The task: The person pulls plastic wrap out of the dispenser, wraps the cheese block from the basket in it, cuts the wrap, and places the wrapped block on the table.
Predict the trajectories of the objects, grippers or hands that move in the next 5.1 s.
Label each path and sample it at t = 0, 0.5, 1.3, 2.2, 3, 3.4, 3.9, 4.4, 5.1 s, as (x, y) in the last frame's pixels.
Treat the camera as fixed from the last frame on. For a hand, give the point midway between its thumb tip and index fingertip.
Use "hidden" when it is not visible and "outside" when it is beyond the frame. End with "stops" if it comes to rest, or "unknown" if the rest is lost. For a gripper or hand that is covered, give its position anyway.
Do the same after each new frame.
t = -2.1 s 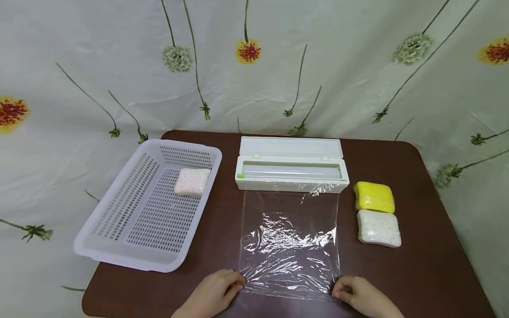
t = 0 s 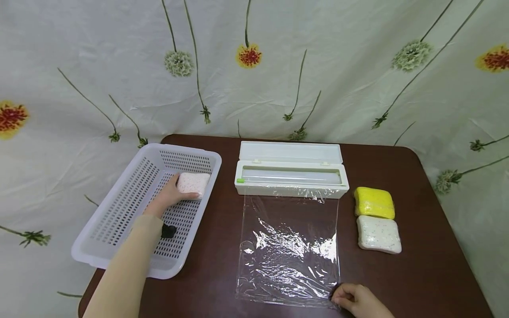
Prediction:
white speckled cheese block: (193, 185) (191, 184) (181, 165) (278, 235) (288, 244) stops
left hand: (180, 183) (176, 180) (165, 163) (262, 228) (274, 240) (274, 242) (260, 245) (250, 284) (235, 287)

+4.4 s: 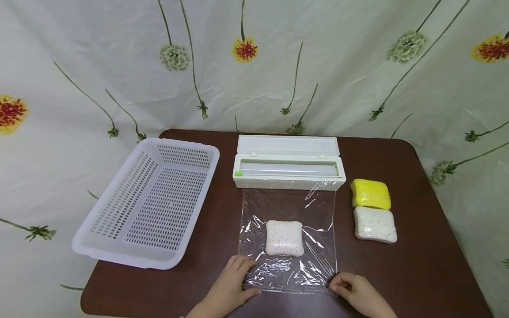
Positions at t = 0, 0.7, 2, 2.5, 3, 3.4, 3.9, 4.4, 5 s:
clear plastic wrap sheet: (288, 240) (287, 238) (287, 225) stops
left hand: (249, 275) (234, 278) (235, 228) (238, 238) (236, 234) (237, 229) (253, 249) (245, 246) (239, 241)
right hand: (319, 287) (323, 284) (323, 233) (314, 236) (315, 238) (318, 234) (301, 249) (308, 251) (314, 245)

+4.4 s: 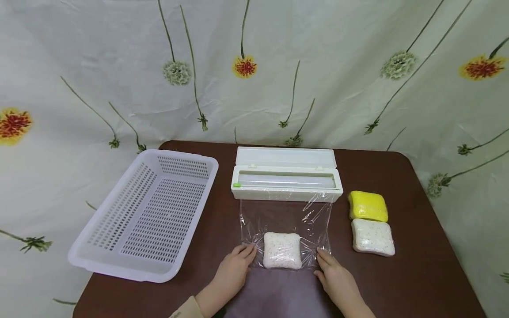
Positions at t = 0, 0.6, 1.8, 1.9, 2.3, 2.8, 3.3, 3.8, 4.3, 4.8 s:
white speckled cheese block: (282, 250) (283, 248) (282, 214) (282, 210) stops
clear plastic wrap sheet: (285, 236) (285, 235) (285, 214) (284, 211) stops
left hand: (242, 257) (237, 252) (241, 201) (243, 201) (245, 201) (240, 197) (237, 196) (236, 195) (229, 191) (236, 181)
right hand: (307, 263) (312, 256) (310, 211) (308, 209) (303, 205) (309, 202) (315, 198) (321, 192) stops

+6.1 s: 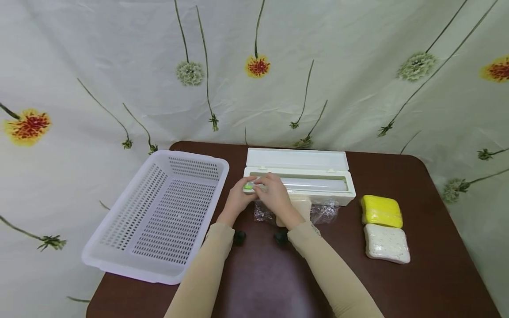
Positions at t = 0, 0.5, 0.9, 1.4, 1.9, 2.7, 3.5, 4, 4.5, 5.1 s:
green slide cutter: (248, 186) (247, 186) (250, 187) (255, 187) (292, 188) (327, 190) (330, 193) (352, 194) stops
left hand: (249, 185) (246, 186) (248, 185) (249, 186) (250, 186) (251, 186) (250, 187) (250, 187) (247, 187) (237, 195)
right hand: (245, 185) (239, 187) (243, 188) (250, 189) (283, 190) (319, 193) (325, 195) (344, 197) (345, 197) (332, 202)

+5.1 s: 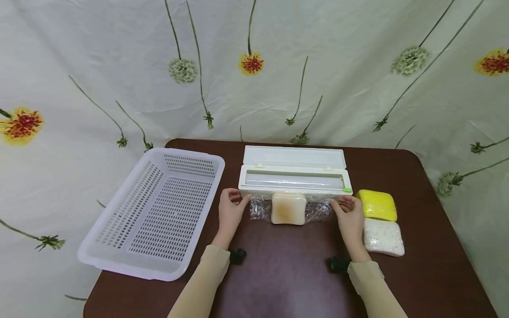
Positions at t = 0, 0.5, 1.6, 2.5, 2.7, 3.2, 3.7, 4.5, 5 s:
white speckled cheese block: (289, 208) (289, 208) (289, 209) (289, 209) (289, 209) (288, 216) (293, 239) stops
clear plastic wrap sheet: (289, 208) (289, 208) (289, 209) (290, 210) (290, 210) (289, 217) (294, 240) stops
left hand: (234, 192) (240, 196) (243, 201) (249, 205) (250, 207) (246, 208) (249, 230) (250, 233) (254, 228)
right hand: (328, 197) (320, 199) (319, 207) (312, 207) (311, 209) (315, 214) (320, 234) (318, 238) (312, 231)

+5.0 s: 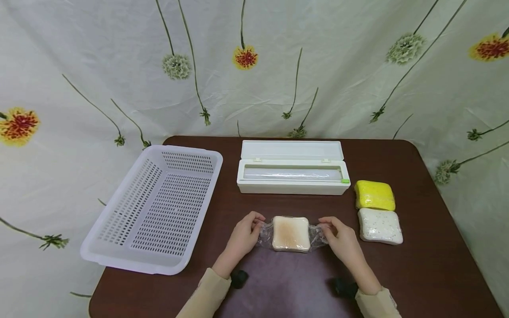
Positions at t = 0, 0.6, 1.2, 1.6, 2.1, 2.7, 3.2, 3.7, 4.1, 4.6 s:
white speckled cheese block: (291, 234) (291, 234) (290, 230) (290, 230) (289, 228) (289, 228) (290, 229) (289, 229) (289, 228) (292, 224)
clear plastic wrap sheet: (292, 234) (291, 233) (290, 230) (290, 230) (289, 228) (289, 228) (290, 229) (289, 229) (289, 228) (292, 224)
left hand: (253, 222) (261, 218) (267, 218) (269, 218) (282, 228) (269, 223) (278, 235) (269, 223) (267, 229) (272, 222)
right hand: (310, 223) (300, 221) (291, 225) (284, 230) (282, 232) (287, 232) (281, 234) (289, 230) (294, 233) (292, 225)

